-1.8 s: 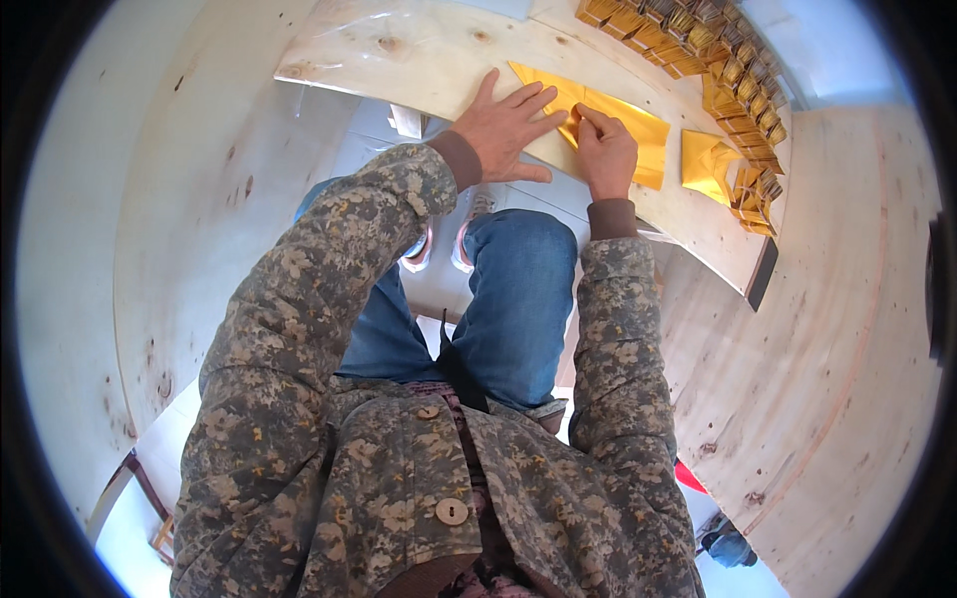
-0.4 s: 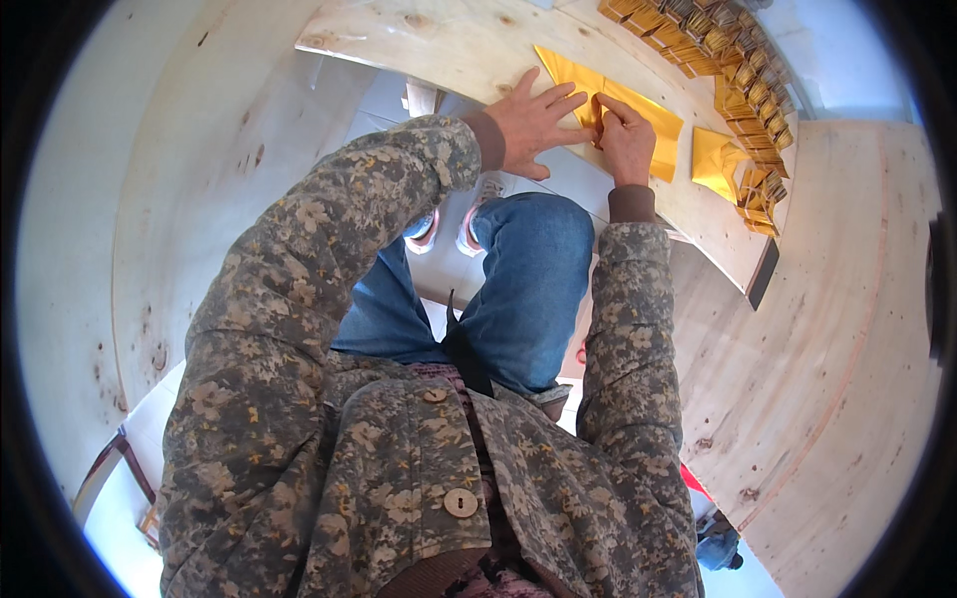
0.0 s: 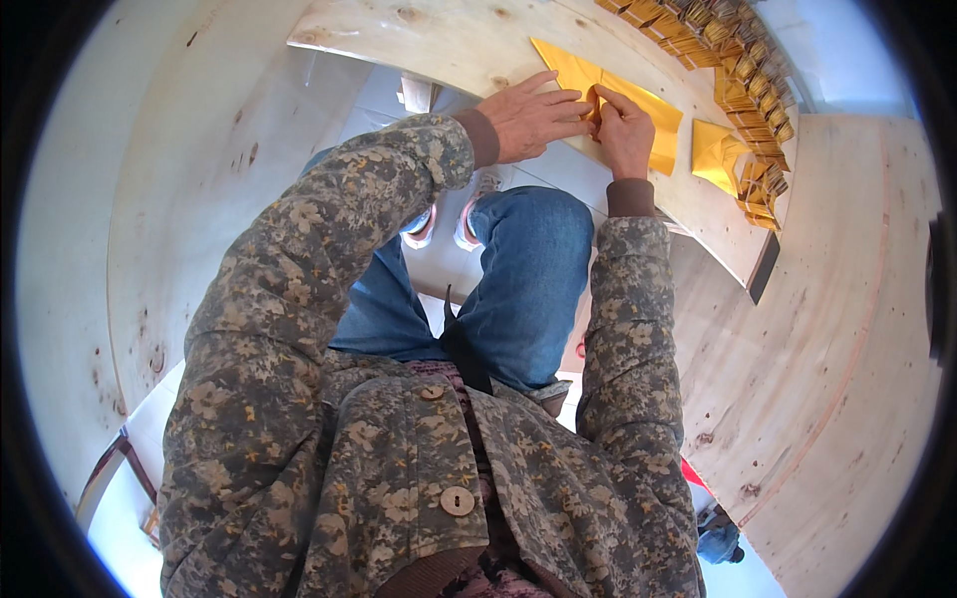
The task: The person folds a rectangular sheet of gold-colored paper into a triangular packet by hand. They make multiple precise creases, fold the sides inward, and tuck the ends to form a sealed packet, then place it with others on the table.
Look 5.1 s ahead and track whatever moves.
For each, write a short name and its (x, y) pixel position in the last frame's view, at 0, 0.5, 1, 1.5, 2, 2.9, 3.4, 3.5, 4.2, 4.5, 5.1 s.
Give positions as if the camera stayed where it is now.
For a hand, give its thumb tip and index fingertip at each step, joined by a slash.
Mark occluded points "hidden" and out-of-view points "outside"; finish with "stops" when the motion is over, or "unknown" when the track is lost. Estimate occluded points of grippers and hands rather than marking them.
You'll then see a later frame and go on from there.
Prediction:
left hand: (542, 147)/(590, 127) (537, 160)/(587, 128) (573, 149)/(584, 92) (558, 106)/(548, 50) (562, 69)/(525, 47) (653, 34)/(651, 1) (551, 153)/(588, 98) (555, 149)/(590, 98) (539, 92)/(559, 82) (540, 98)/(560, 87) (534, 104)/(542, 99)
right hand: (605, 103)/(594, 91) (603, 103)/(595, 92) (589, 104)/(591, 91) (587, 105)/(589, 91) (588, 105)/(587, 101) (656, 71)/(656, 71) (657, 127)/(653, 127) (655, 129)/(648, 128) (649, 133)/(646, 134) (650, 134)/(646, 135) (674, 173)/(642, 172)

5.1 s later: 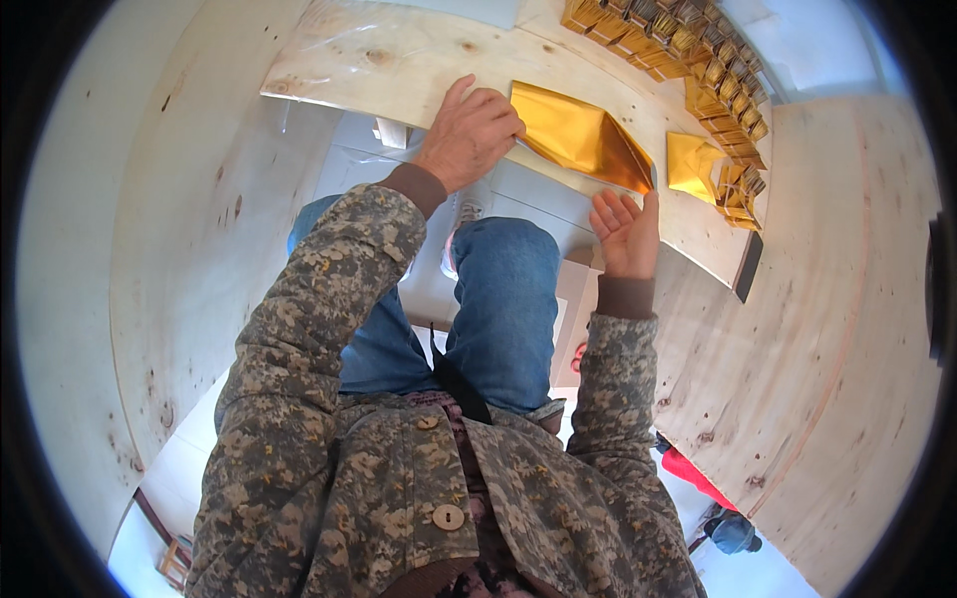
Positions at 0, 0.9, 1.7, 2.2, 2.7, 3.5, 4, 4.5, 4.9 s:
left hand: (508, 137)/(515, 132) (521, 136)/(517, 125) (526, 129)/(517, 123) (534, 139)/(522, 108) (532, 130)/(520, 105) (527, 113)/(532, 93) (540, 157)/(554, 128) (559, 186)/(549, 139) (556, 188)/(549, 141)
right hand: (650, 189)/(619, 190) (538, 135)/(542, 137) (538, 132)/(542, 132) (547, 132)/(548, 134) (563, 128)/(563, 132) (579, 128)/(580, 130) (579, 130)/(586, 128) (582, 127)/(592, 128) (585, 128)/(594, 129)

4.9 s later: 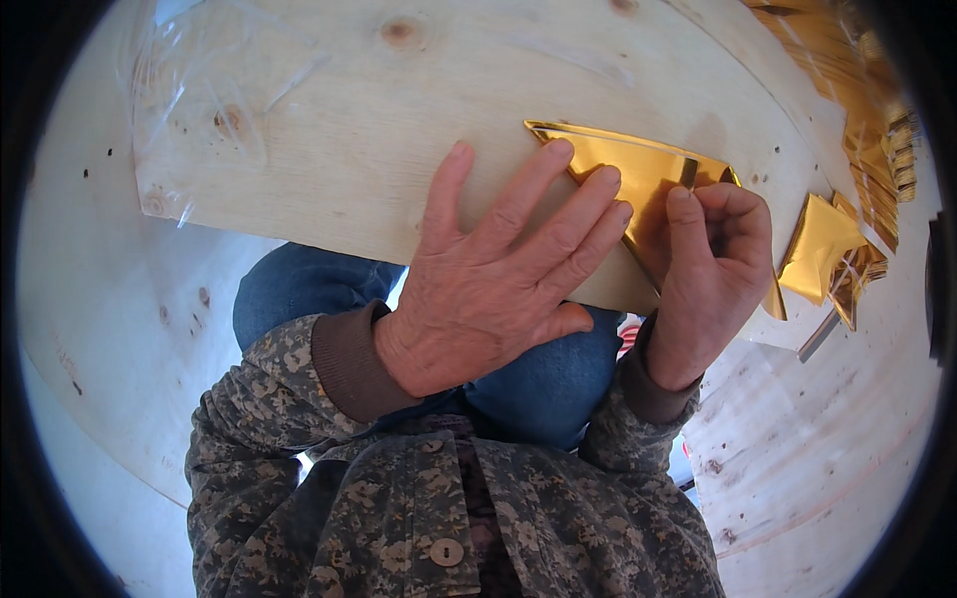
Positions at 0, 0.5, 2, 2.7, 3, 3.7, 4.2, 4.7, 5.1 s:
left hand: (596, 322)/(606, 211) (584, 313)/(603, 210) (588, 311)/(606, 207) (594, 314)/(599, 206) (594, 309)/(601, 205) (595, 312)/(601, 205) (593, 312)/(599, 206) (593, 312)/(598, 202) (585, 303)/(604, 196)
right hand: (680, 186)/(697, 195) (680, 184)/(699, 197) (684, 177)/(700, 188) (681, 179)/(698, 186) (681, 180)/(698, 189) (681, 182)/(698, 188) (674, 183)/(692, 188) (675, 179)/(691, 185) (677, 172)/(688, 177)

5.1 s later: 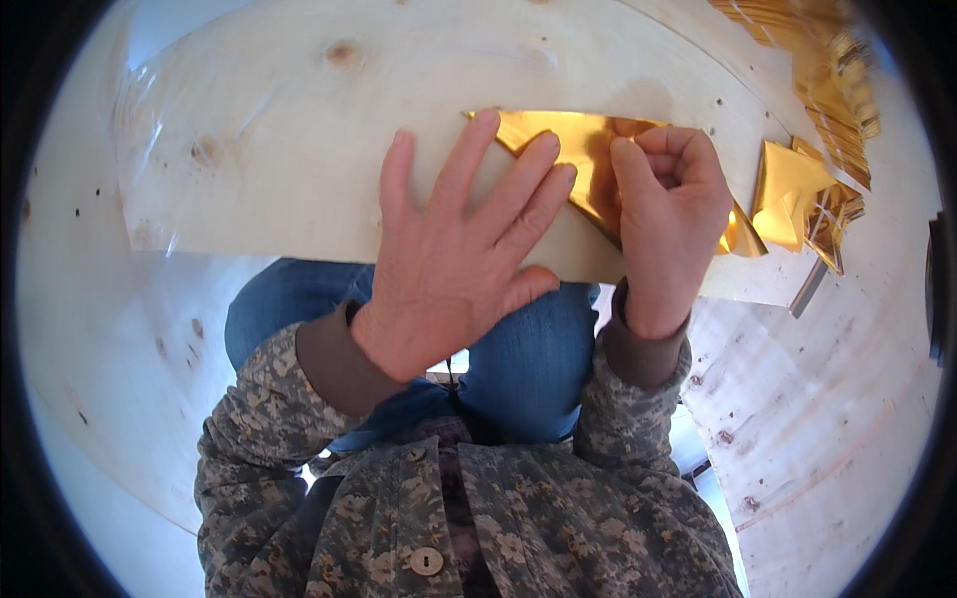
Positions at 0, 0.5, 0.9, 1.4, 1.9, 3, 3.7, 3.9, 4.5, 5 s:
gold foil paper sheet: (615, 169) (637, 173) (651, 168) (657, 152) (656, 144) (656, 149) (659, 143) (656, 141) (658, 157) (657, 162)
left hand: (553, 281)/(553, 175) (549, 261)/(566, 165) (554, 237)/(566, 151) (554, 215)/(525, 98) (583, 247)/(587, 141) (560, 218)/(622, 175) (547, 240)/(630, 208) (547, 241)/(613, 187) (558, 240)/(579, 159) (545, 187)/(513, 78)
right hand: (622, 141)/(634, 145) (625, 131)/(643, 137) (620, 118)/(632, 123) (615, 96)/(631, 98) (618, 82)/(632, 84) (622, 88)/(638, 93) (626, 76)/(640, 80) (628, 89)/(652, 93) (625, 104)/(641, 114) (624, 104)/(642, 113)

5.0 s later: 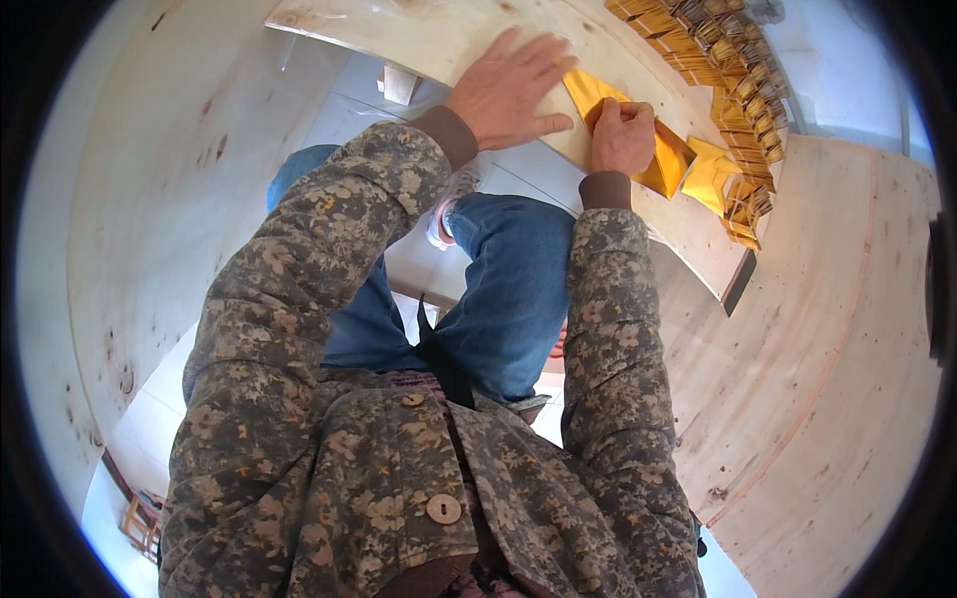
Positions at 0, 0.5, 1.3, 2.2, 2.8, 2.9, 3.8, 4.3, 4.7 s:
gold foil paper sheet: (627, 126) (626, 128) (620, 134) (619, 129) (617, 131) (617, 132) (607, 136) (609, 122) (598, 105)
left hand: (566, 118)/(568, 57) (561, 155)/(583, 89) (536, 128)/(579, 85) (527, 139)/(578, 86) (525, 139)/(576, 89) (524, 141)/(574, 90) (558, 139)/(565, 90) (574, 81)/(573, 50) (586, 67)/(607, 49)
right hand: (610, 100)/(618, 111) (617, 113)/(622, 110) (522, 128)/(578, 102) (526, 164)/(586, 131) (589, 185)/(625, 160) (663, 192)/(671, 183) (654, 155)/(648, 159) (643, 148)/(651, 146) (667, 151)/(675, 148)

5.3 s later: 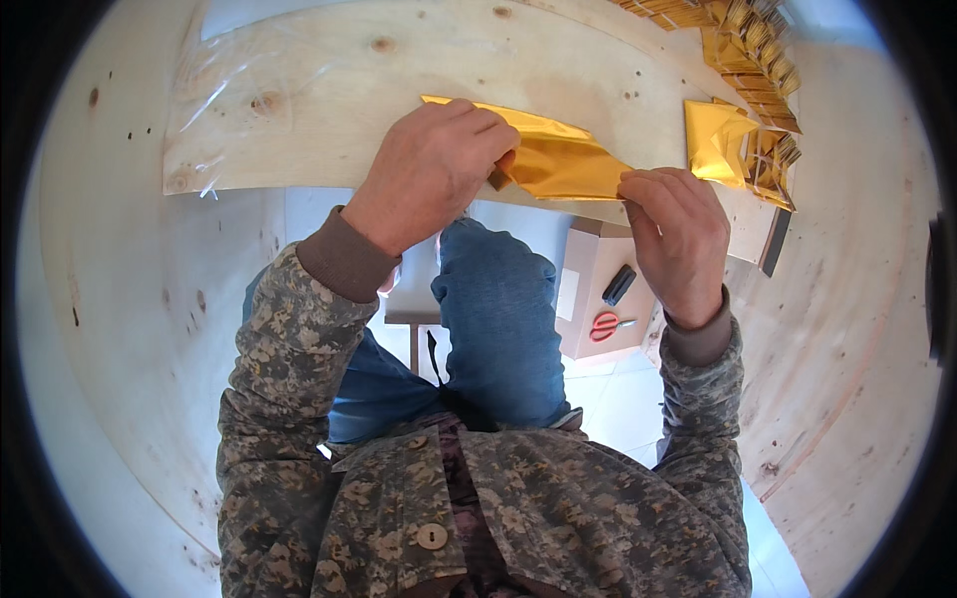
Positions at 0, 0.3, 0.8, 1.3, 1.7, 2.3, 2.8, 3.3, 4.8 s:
left hand: (488, 157)/(502, 144) (502, 163)/(509, 136) (513, 145)/(498, 137) (511, 139)/(508, 125) (515, 158)/(512, 131) (517, 172)/(536, 127) (504, 180)/(535, 133) stops
right hand: (635, 198)/(630, 189) (641, 178)/(640, 170) (615, 151)/(612, 148) (586, 161)/(583, 143) (585, 176)/(575, 148) (573, 182)/(569, 144) (574, 182)/(567, 146) (574, 192)/(568, 149) (576, 177)/(570, 153)

